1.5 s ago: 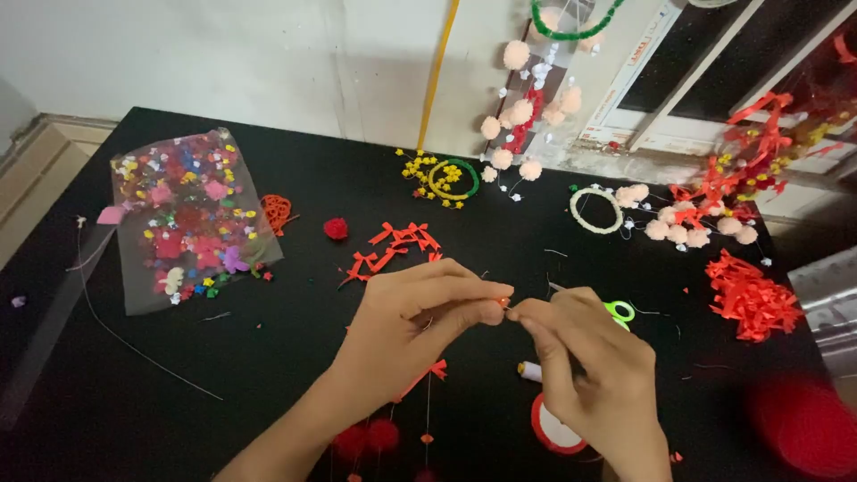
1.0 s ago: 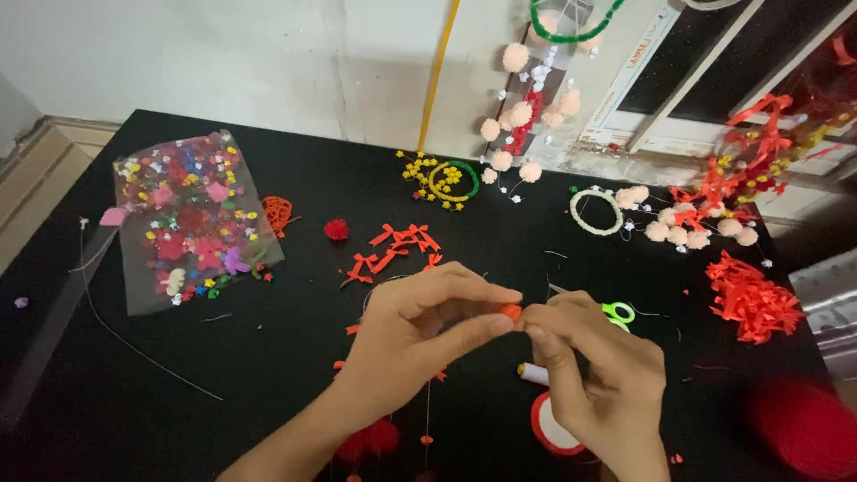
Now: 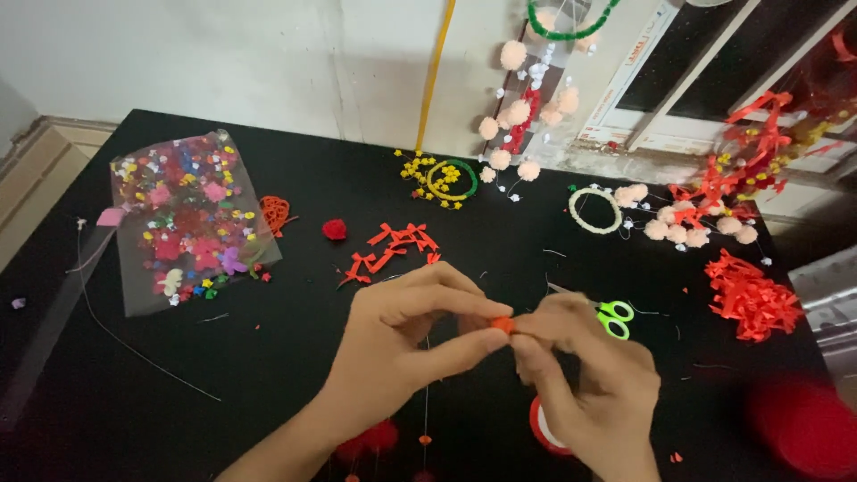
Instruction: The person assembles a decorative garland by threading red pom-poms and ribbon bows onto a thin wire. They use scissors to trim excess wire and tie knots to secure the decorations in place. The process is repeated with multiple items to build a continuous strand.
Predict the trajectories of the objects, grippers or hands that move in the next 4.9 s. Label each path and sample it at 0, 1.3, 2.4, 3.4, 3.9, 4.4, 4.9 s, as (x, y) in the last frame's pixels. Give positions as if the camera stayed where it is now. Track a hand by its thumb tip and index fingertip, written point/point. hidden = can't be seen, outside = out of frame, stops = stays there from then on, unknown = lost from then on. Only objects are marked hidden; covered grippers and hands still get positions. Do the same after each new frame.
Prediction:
small orange star bead: (502, 324) (503, 311) (501, 333) (593, 290) (628, 287) (654, 271) hidden
needle with white thread: hidden (518, 321) (526, 339) (387, 242) (378, 238) (420, 234) (511, 309)
left hand: (503, 337)/(512, 312) (504, 331)/(509, 302) (495, 319)/(484, 331) (151, 187)/(136, 194) (59, 177)/(60, 187) (138, 172)/(130, 188) (463, 268)/(466, 260)
right hand: (520, 336)/(506, 344) (530, 318)/(531, 330) (490, 336)/(496, 330) (594, 296)/(582, 290) (636, 291)/(618, 287) (656, 278)/(646, 269) (655, 285)/(649, 277)

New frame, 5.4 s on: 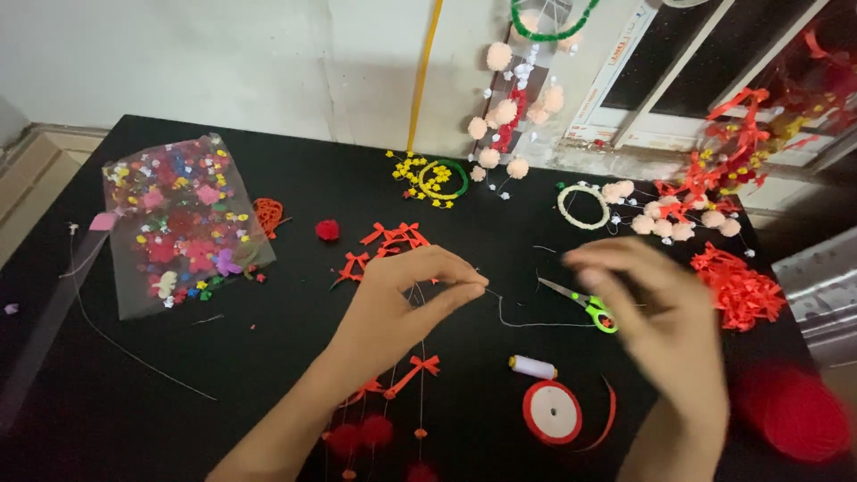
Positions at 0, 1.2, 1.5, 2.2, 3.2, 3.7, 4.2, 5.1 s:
red yarn pom-pom: (327, 230) (325, 226) (327, 229) (455, 246) (465, 258) (482, 275) (478, 267) (489, 276)
needle with white thread: (506, 321) (550, 323) (547, 316) (486, 282) (484, 287) (546, 323) (510, 316) (562, 320)
left hand: (479, 291)/(485, 290) (334, 229)/(322, 204) (325, 231)/(328, 217) (449, 261)/(454, 238) (462, 269)/(451, 242) (475, 291)/(466, 255) (473, 281)/(463, 251) (481, 288)/(485, 263)
right hand: (584, 271)/(567, 264) (575, 273)/(570, 276) (568, 274)/(564, 276) (499, 294)/(510, 298) (485, 295)/(506, 322) (482, 300)/(505, 308) (506, 286)/(501, 282) (500, 294)/(504, 297)

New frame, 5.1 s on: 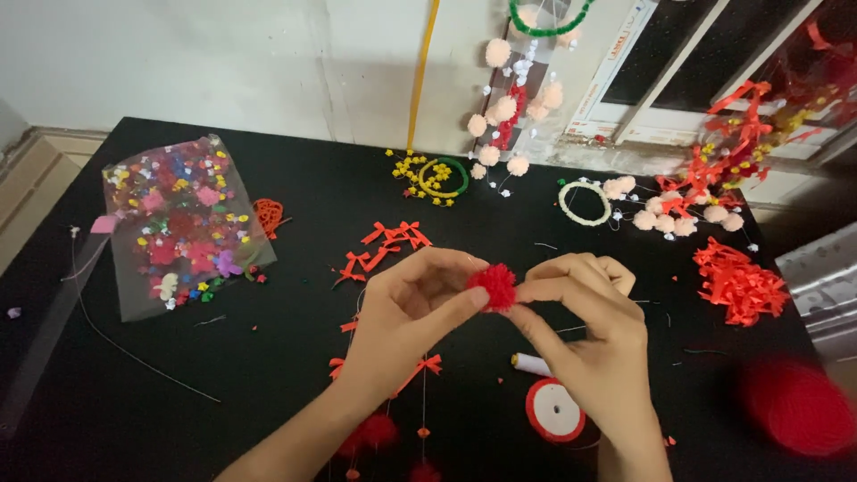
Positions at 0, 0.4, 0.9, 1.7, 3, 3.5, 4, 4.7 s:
small orange star bead: hidden hidden hidden (498, 310) (560, 324) stops
red yarn pom-pom: (493, 287) (490, 297) (524, 286) (533, 279) (537, 301) stops
needle with white thread: (568, 329) (569, 330) (468, 268) (377, 227) (499, 317) (501, 320) (562, 305) (586, 305)
left hand: (485, 297)/(488, 271) (473, 287)/(483, 282) (411, 251)/(421, 243) (200, 185)/(201, 184) (483, 287)/(485, 283) (498, 296)/(504, 299) (304, 228)/(308, 220) (223, 317)/(223, 323)
right hand: (505, 302)/(508, 305) (514, 309)/(514, 259) (525, 302)/(519, 290) (544, 289)/(530, 285) (567, 268)/(560, 265) (499, 312)/(491, 317) (593, 277)/(579, 259) (626, 274)/(614, 261)

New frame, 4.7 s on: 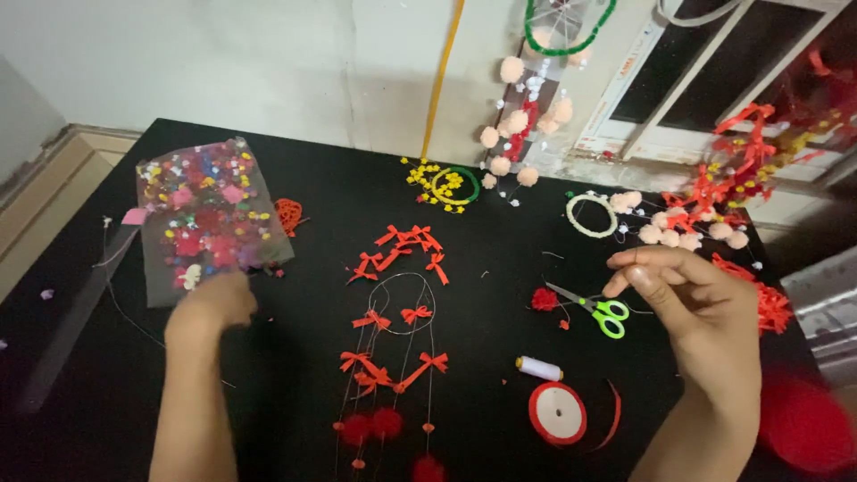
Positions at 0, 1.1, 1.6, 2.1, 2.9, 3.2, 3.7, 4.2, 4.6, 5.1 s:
small orange star bead: hidden hidden hidden hidden (529, 282) (533, 295) (523, 295) (515, 295) (509, 310) (507, 315)
needle with white thread: (589, 300) (568, 313) (566, 314) (562, 318) (542, 319) (534, 332) (540, 318) (534, 330) (537, 307) (523, 320)
left hand: (244, 306)/(243, 312) (203, 254)/(206, 233) (195, 249)/(199, 237) (210, 273)/(210, 280) (514, 278)/(524, 272) (517, 292)/(531, 283) (520, 311)/(528, 285) (514, 306)/(518, 286) (517, 328)/(515, 304) (511, 318)/(513, 305)
right hand: (627, 271)/(617, 260) (600, 297)/(584, 286) (597, 300)/(582, 294) (589, 302)/(574, 296) (552, 302)/(543, 297) (551, 314)/(541, 310) (558, 316)/(545, 311) (548, 322)/(531, 305) (540, 332)/(522, 313) (541, 332)/(521, 313)

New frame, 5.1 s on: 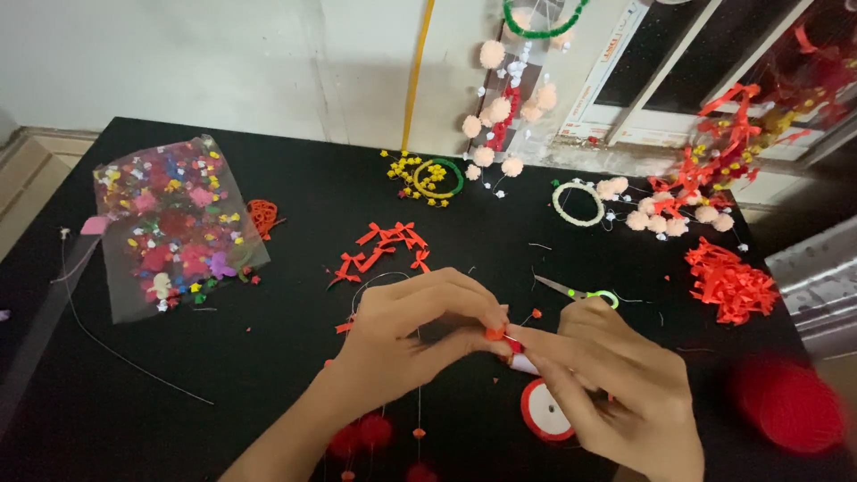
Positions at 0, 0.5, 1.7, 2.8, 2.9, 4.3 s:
small orange star bead: (494, 333) (494, 330) (472, 321) (480, 303) (484, 308) (464, 317)
needle with white thread: (512, 337) (520, 326) (493, 371) (489, 365) (491, 367) (491, 323)
left hand: (498, 337)/(500, 324) (503, 337)/(501, 325) (440, 316)/(461, 322) (474, 335)/(488, 281) (478, 319)/(493, 300) (470, 336)/(472, 305)
right hand: (531, 350)/(509, 330) (531, 347)/(508, 329) (485, 322)/(469, 331) (496, 312)/(494, 314) (499, 314)/(493, 318) (513, 326)/(519, 336)

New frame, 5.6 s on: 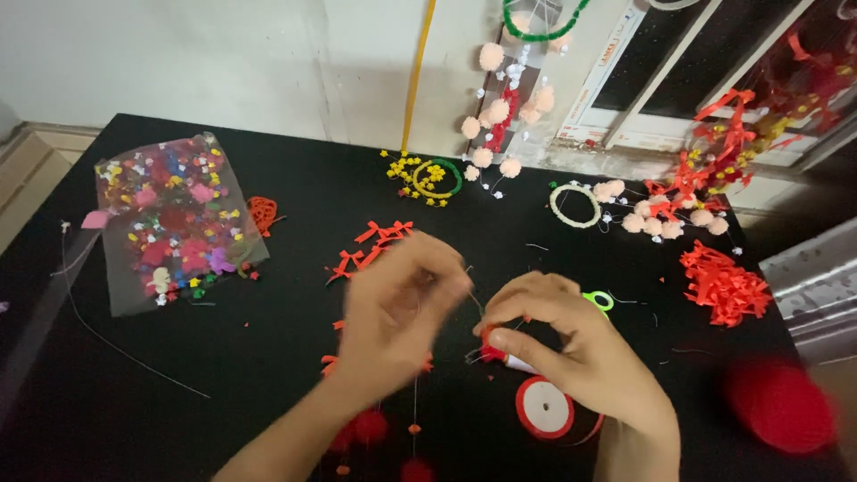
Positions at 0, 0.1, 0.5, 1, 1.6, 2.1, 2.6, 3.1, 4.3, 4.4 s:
small orange star bead: (526, 319) (526, 319) (524, 325) (522, 329) (520, 333) (550, 297) (610, 296) hidden hidden hidden
red yarn pom-pom: (491, 348) (491, 348) (491, 348) (491, 348) (491, 348) (519, 286) (564, 291) (546, 294) stops
small orange star bead: (483, 329) (483, 331) (476, 332) (473, 335) (459, 345) (485, 269) (531, 281) (510, 302) stops
needle with white thread: (477, 303) (460, 293) (457, 293) (458, 293) (432, 290) (399, 228) (469, 256) (463, 276) (480, 291) (484, 293)
left hand: (466, 282)/(463, 291) (435, 262)/(436, 273) (424, 257)/(428, 271) (425, 254)/(432, 263) (383, 212)/(385, 225) (271, 161)/(287, 167) (377, 205)/(380, 205) (396, 223)/(397, 225) (460, 258)/(465, 253) (477, 270)/(477, 260)
right hand: (487, 334)/(480, 340) (480, 335)/(473, 338) (477, 334)/(472, 331) (475, 337)/(470, 337) (522, 337)/(518, 321) (542, 307)/(544, 298) (603, 300)/(611, 289) (552, 301)/(548, 273) (528, 251)/(515, 237) (493, 274)/(486, 255)

